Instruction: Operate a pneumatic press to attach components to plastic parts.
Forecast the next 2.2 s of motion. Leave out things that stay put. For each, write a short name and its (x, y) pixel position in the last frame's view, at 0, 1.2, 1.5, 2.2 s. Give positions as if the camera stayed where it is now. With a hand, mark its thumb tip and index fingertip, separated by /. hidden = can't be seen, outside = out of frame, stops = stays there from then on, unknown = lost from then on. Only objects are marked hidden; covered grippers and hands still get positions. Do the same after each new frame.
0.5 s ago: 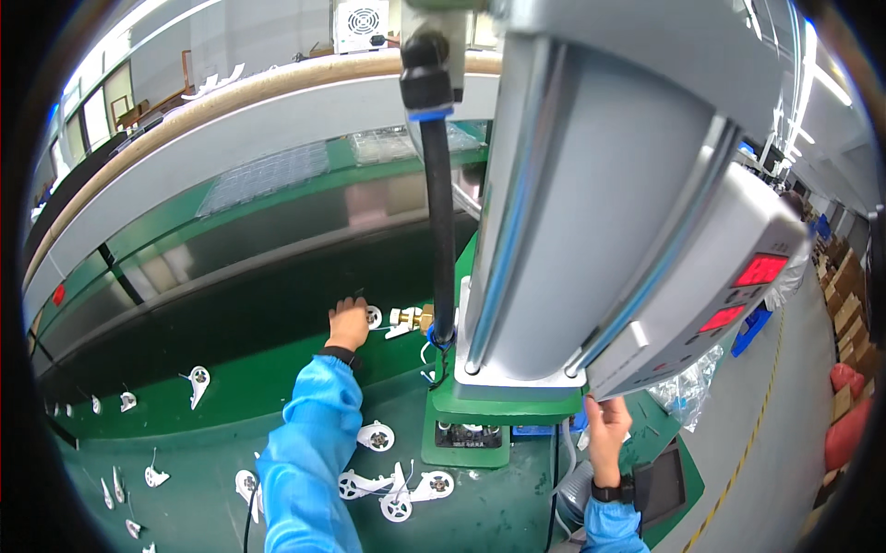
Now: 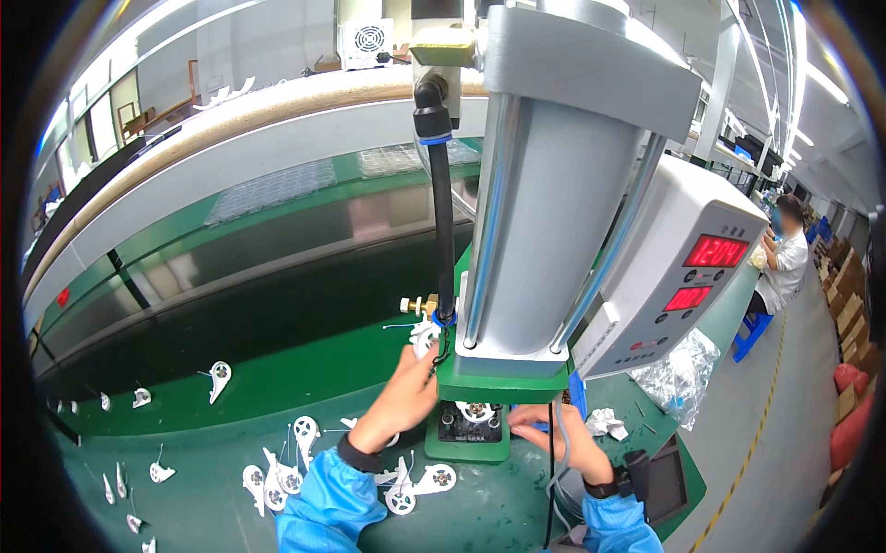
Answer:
white plastic part with spoked wheel: (422, 332) (419, 368) (417, 380) (427, 381)
left hand: (445, 377)/(449, 341) (439, 397)/(439, 386) (440, 406)/(437, 400) (446, 404)/(447, 392)
right hand: (516, 432)/(514, 425) (508, 408)/(503, 391) (560, 394)/(562, 379) (524, 420)/(525, 413)

